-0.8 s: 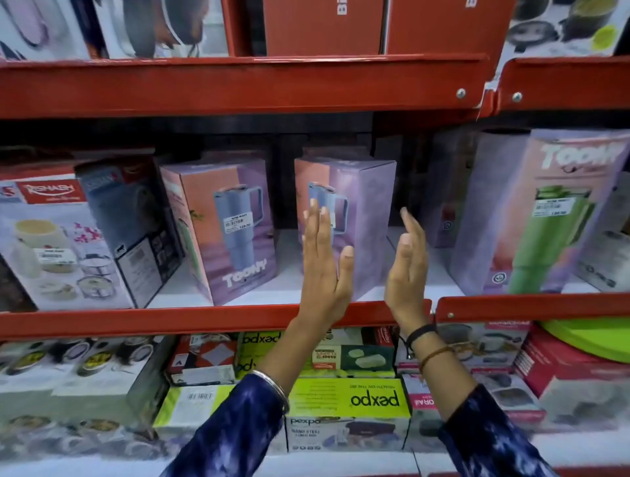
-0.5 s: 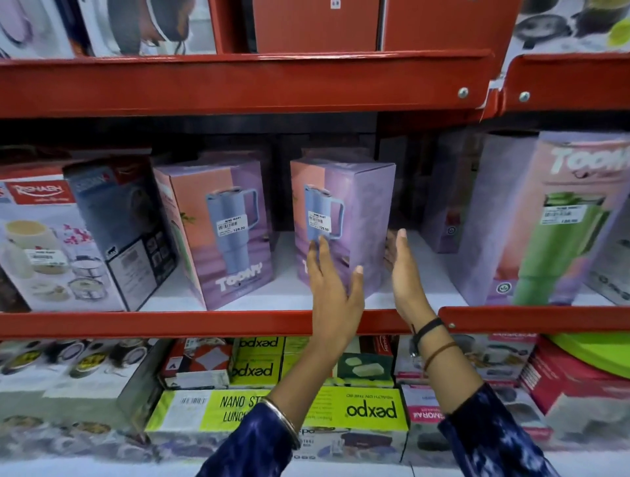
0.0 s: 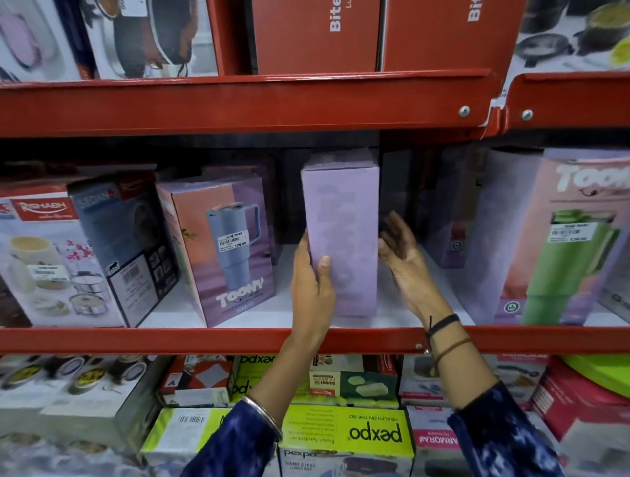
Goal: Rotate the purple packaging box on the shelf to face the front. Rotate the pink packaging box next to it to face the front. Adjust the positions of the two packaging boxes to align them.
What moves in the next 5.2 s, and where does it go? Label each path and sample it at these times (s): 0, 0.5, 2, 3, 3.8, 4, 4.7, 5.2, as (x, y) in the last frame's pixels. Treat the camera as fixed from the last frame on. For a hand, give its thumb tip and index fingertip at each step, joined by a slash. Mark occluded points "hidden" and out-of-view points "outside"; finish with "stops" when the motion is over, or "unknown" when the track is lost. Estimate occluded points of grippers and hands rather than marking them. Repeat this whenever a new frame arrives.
purple and pink Toony tumbler box: (219, 249) (219, 249) (222, 243) (218, 241) (215, 244) (214, 245) (193, 262) (195, 259)
left hand: (329, 254)/(312, 229) (339, 257)/(304, 215) (173, 250)/(168, 229) (126, 216)/(176, 216) (123, 249)/(152, 225) (121, 253)/(157, 230) (57, 296)/(118, 255) (214, 303)/(236, 261)
right hand: (371, 242)/(383, 213) (377, 240)/(388, 223) (187, 287)/(225, 251) (199, 276)/(255, 226) (249, 251)/(259, 245) (255, 254)/(253, 252) (235, 290)/(245, 274) (368, 284)/(349, 266)

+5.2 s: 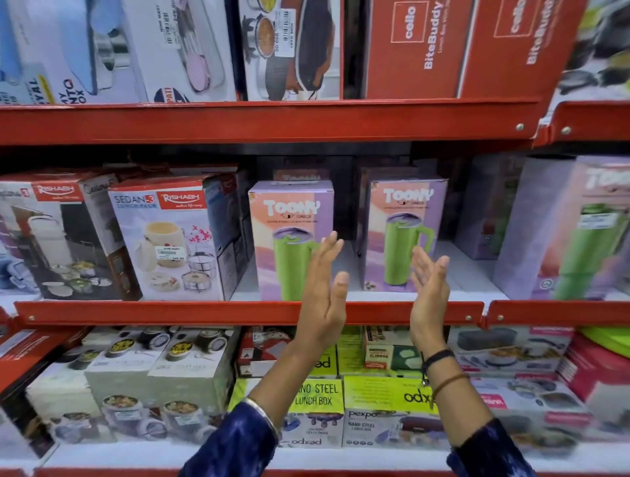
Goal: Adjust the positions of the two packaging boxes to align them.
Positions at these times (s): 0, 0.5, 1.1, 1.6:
purple and pink Toony tumbler box: (403, 234) (405, 234) (415, 242) (420, 243)
left hand: (345, 265)/(343, 239) (370, 237)/(364, 223) (385, 248)/(370, 232) (382, 245)/(365, 228)
right hand: (442, 259)/(417, 249) (473, 237)/(439, 237) (495, 251)/(445, 250) (487, 250)/(457, 245)

